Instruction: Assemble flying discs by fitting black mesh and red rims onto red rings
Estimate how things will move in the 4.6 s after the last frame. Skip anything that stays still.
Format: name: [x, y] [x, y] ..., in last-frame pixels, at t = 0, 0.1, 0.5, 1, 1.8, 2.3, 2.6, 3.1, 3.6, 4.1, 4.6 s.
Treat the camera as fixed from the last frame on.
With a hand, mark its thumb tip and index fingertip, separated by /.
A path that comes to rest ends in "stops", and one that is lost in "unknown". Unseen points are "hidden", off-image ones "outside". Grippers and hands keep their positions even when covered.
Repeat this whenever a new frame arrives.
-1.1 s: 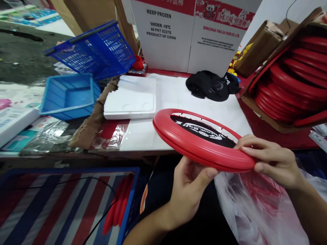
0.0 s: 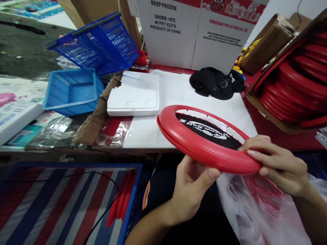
red flying disc with black mesh center: [208, 137] [208, 137] [194, 137] [194, 140] [195, 135] [194, 137] [195, 139] [193, 132] [194, 131] [197, 133] [204, 128]
left hand: [217, 168]/[213, 155] [211, 165]/[211, 154] [192, 158]/[188, 161] [187, 164]/[181, 161] [184, 157]/[177, 154] [184, 156]/[178, 155] [182, 159]/[176, 156] [200, 164]/[189, 154] [202, 163]/[194, 156] [207, 162]/[203, 155] [181, 150]/[184, 138]
right hand: [257, 170]/[248, 155] [251, 170]/[241, 156] [213, 171]/[204, 167] [224, 159]/[224, 150] [220, 156]/[217, 154] [221, 149]/[218, 149] [222, 153]/[219, 152] [217, 157]/[215, 155] [219, 158]/[218, 155] [213, 165]/[225, 147] [224, 157]/[218, 147]

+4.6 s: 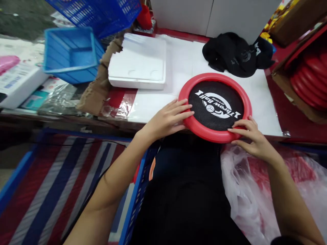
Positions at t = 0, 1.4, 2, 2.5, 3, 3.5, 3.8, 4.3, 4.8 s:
red flying disc with black mesh center: [215, 107] [222, 93] [204, 96] [213, 100] [227, 108] [220, 118] [221, 112] [235, 40] [216, 34]
left hand: [186, 129]/[191, 116] [195, 98]/[190, 88] [171, 96]/[163, 83] [210, 133]/[224, 105] [212, 147]/[236, 107] [217, 165]/[237, 129] [212, 153]/[225, 126] outside outside
right hand: [233, 140]/[228, 130] [263, 120]/[246, 101] [236, 121]/[252, 87] [229, 130]/[241, 94] [245, 142]/[257, 106] [240, 158]/[232, 137] [245, 145]/[237, 124] [266, 1]/outside outside

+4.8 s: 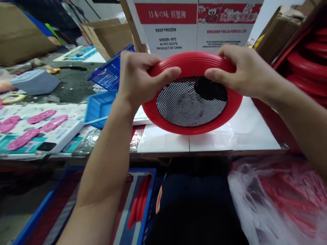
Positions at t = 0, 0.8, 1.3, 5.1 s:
red flying disc with black mesh center: [192, 94] [201, 84] [205, 84] [205, 176]
left hand: [177, 70]/[153, 85] [199, 64]/[180, 72] [210, 57]/[186, 67] [185, 153]/[190, 139]
right hand: [205, 73]/[213, 71] [222, 21]/[234, 51] [246, 29]/[241, 57] [240, 144]/[217, 136]

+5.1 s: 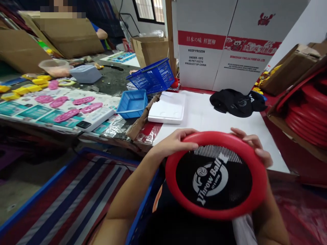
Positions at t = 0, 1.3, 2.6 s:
red flying disc with black mesh center: [216, 176] [198, 163] [182, 158]
left hand: [202, 151]/[205, 142] [184, 146]/[177, 145] [164, 177]/[155, 167]
right hand: [251, 154]/[229, 143] [222, 156]/[219, 147] [205, 174]/[216, 168]

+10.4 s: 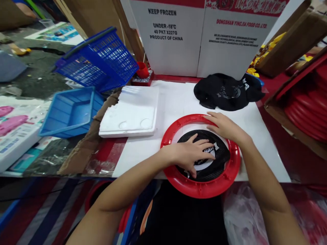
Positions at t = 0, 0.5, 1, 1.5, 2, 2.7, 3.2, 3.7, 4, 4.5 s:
red plastic ring: [200, 156] [199, 159] [199, 158] [198, 159] [199, 159] [199, 159] [202, 141] [199, 143] stops
black Throw Ball mesh: [203, 155] [199, 156] [197, 153] [195, 152] [196, 150] [197, 148] [200, 134] [198, 138] [197, 140] [198, 142]
left hand: [196, 175]/[218, 161] [193, 131]/[194, 131] [196, 125]/[193, 122] [194, 120]/[195, 119] [193, 121]/[196, 123] [190, 120]/[194, 122] [200, 159]/[198, 156] [196, 161]/[200, 160] [192, 171]/[196, 174] [188, 172]/[193, 177]
right hand: [210, 126]/[204, 118] [207, 129]/[203, 127] [201, 124]/[203, 123] [197, 122]/[198, 125] [199, 118]/[201, 122] [199, 116]/[200, 119] [204, 156]/[203, 156] [206, 163]/[199, 162] [206, 172]/[197, 176] [204, 176]/[200, 178]

